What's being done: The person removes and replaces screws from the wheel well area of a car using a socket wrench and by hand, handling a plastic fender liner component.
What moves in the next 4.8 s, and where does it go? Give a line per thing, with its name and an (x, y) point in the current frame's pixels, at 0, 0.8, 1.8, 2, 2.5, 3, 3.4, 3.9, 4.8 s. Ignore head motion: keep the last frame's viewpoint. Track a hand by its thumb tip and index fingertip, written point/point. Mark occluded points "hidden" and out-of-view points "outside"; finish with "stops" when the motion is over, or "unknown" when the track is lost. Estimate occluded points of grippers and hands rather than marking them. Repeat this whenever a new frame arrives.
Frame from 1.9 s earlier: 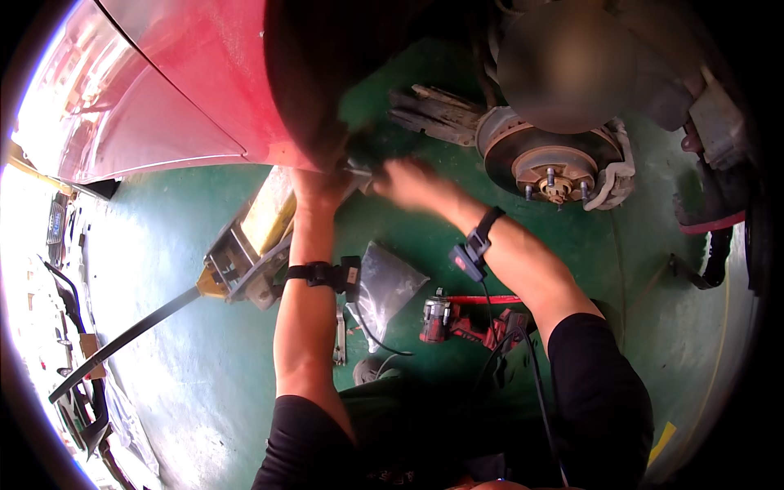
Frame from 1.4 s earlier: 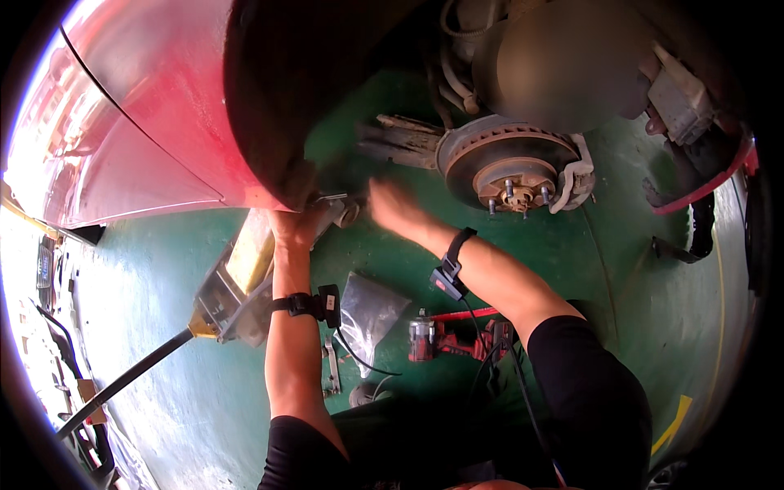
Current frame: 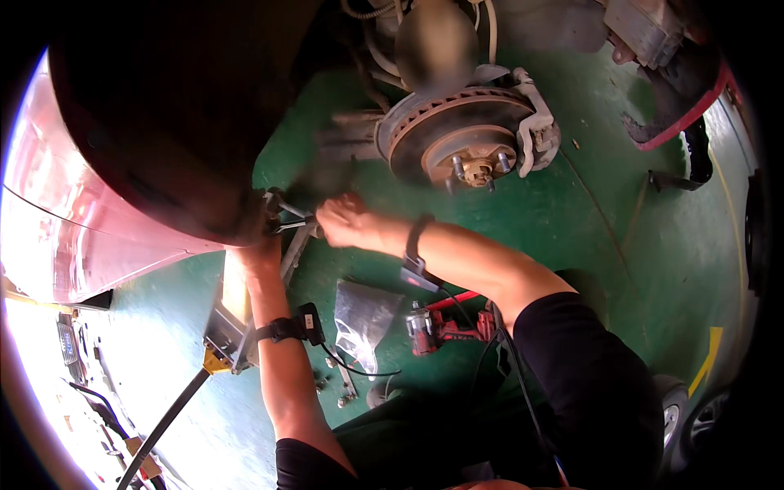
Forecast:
ratchet socket wrench with black handle: (301, 223) (316, 190) (316, 208) (299, 250) (318, 198) (312, 242) (321, 199) (304, 247) (304, 248)
left hand: (245, 205)/(252, 194) (269, 196)/(284, 185) (262, 200)/(273, 188) (262, 207)/(272, 198) (287, 203)/(284, 192) (282, 202)/(284, 189) (265, 202)/(278, 188) stops
right hand: (338, 221)/(343, 219) (354, 171)/(355, 165) (338, 216)/(347, 219) (311, 288)/(330, 282) (344, 196)/(348, 183) (332, 264)/(342, 257) (357, 193)/(360, 185) (331, 280)/(342, 265) (326, 282)/(341, 273)

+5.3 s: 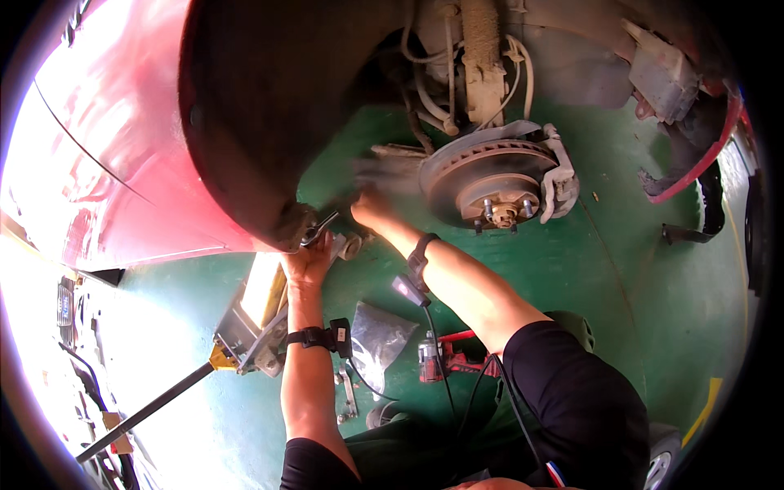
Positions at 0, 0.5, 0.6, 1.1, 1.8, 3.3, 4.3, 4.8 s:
ratchet socket wrench with black handle: (331, 217) (325, 234) (330, 235) (307, 277) (319, 226) (316, 275) (330, 242) (313, 278)
right hand: (347, 200)/(348, 191) (348, 213)/(351, 215) (350, 222)/(355, 226) (310, 307)/(313, 301) (337, 206)/(343, 193) (330, 290)/(340, 279) (356, 246)/(357, 238) (328, 303)/(340, 299)

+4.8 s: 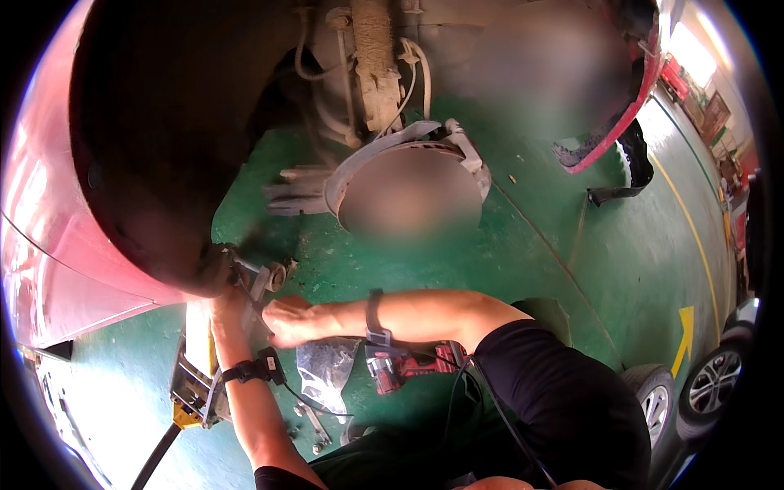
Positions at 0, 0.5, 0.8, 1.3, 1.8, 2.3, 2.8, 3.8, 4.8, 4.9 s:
ratchet socket wrench with black handle: (255, 306) (260, 311) (264, 310) (269, 272) (260, 257) (252, 244) (235, 249) (242, 257) (276, 267) (274, 269)
left hand: (213, 264)/(218, 256) (222, 261)/(220, 251) (226, 255)/(222, 251) (238, 254)/(232, 249) (229, 255)/(229, 247) (233, 257)/(224, 247) (232, 270)/(230, 263) (230, 259)/(221, 254) (236, 257)/(235, 249) (238, 254)/(237, 244)
right hand: (275, 329)/(286, 323) (291, 326)/(302, 319) (291, 321)/(286, 310) (282, 266)/(285, 274) (251, 336)/(254, 338) (266, 236)/(268, 243) (233, 270)/(226, 270) (238, 264)/(233, 262) (254, 290)/(249, 281) (267, 277)/(262, 274)

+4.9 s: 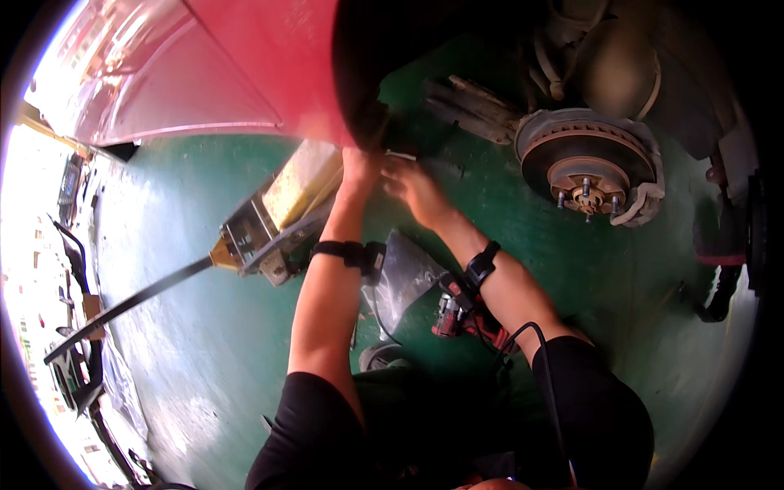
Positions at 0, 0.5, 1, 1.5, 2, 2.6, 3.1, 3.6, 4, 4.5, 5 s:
ratchet socket wrench with black handle: (415, 159) (384, 186) (422, 155) (431, 144) (416, 175) (403, 178) (426, 155) (424, 120) (422, 167) (430, 130) (417, 121)
left hand: (385, 126)/(388, 116) (379, 121)/(384, 110) (399, 114)/(393, 99) (404, 112)/(393, 90) (404, 110)/(397, 89) (409, 109)/(398, 86) (378, 107)/(393, 104) (387, 116)/(395, 114) (388, 107)/(396, 109) (384, 110)/(392, 108) (378, 114)/(387, 107)
right hand: (405, 163)/(400, 157) (387, 200)/(390, 192) (455, 144)/(447, 151) (459, 144)/(461, 157) (423, 171)/(426, 180) (408, 180)/(399, 190) (445, 151)/(447, 161) (468, 96)/(451, 104) (440, 173)/(443, 178) (468, 115)/(463, 125) (463, 99)/(446, 104)

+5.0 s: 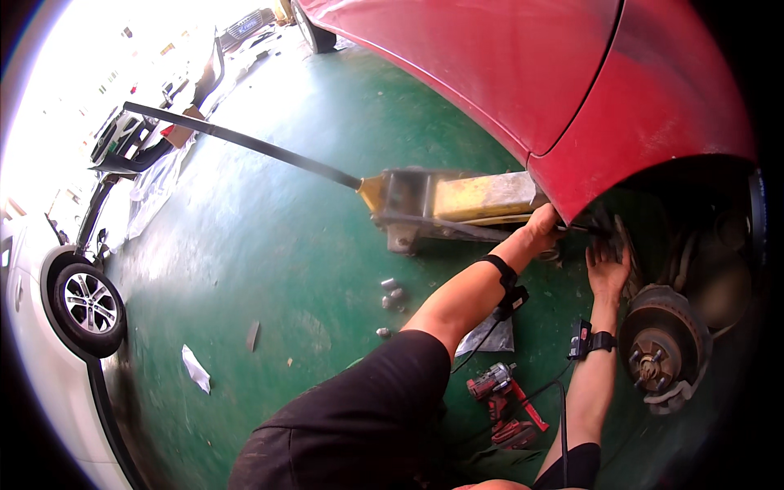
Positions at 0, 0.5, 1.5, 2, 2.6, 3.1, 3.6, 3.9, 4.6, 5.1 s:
ratchet socket wrench with black handle: (587, 229) (576, 259) (564, 263) (550, 249) (526, 219) (588, 240) (583, 239) (580, 239) (574, 238) (585, 240)
right hand: (624, 240)/(610, 234) (601, 269)/(592, 274) (575, 272)/(562, 269) (550, 255)/(546, 238) (542, 258)/(541, 244) (606, 259)/(592, 243) (557, 236)/(560, 223) (567, 228)/(563, 216) (565, 233)/(561, 221) (569, 242)/(565, 230)

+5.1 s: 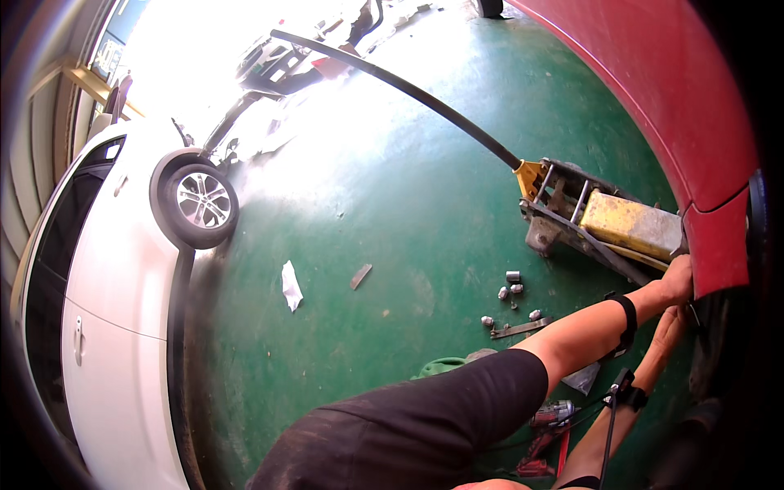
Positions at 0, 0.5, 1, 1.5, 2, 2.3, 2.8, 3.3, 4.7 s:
ratchet socket wrench with black handle: (695, 315) hidden hidden hidden (685, 327) (671, 305) (675, 323) (684, 323) (686, 313)
right hand: (680, 307)/(682, 293) (675, 308)/(675, 299) (684, 301)/(681, 289) (692, 311)/(691, 297) (703, 345)/(701, 336) (655, 315)/(663, 303) (681, 345)/(676, 344) (685, 349)/(680, 353) (694, 329)/(690, 329)

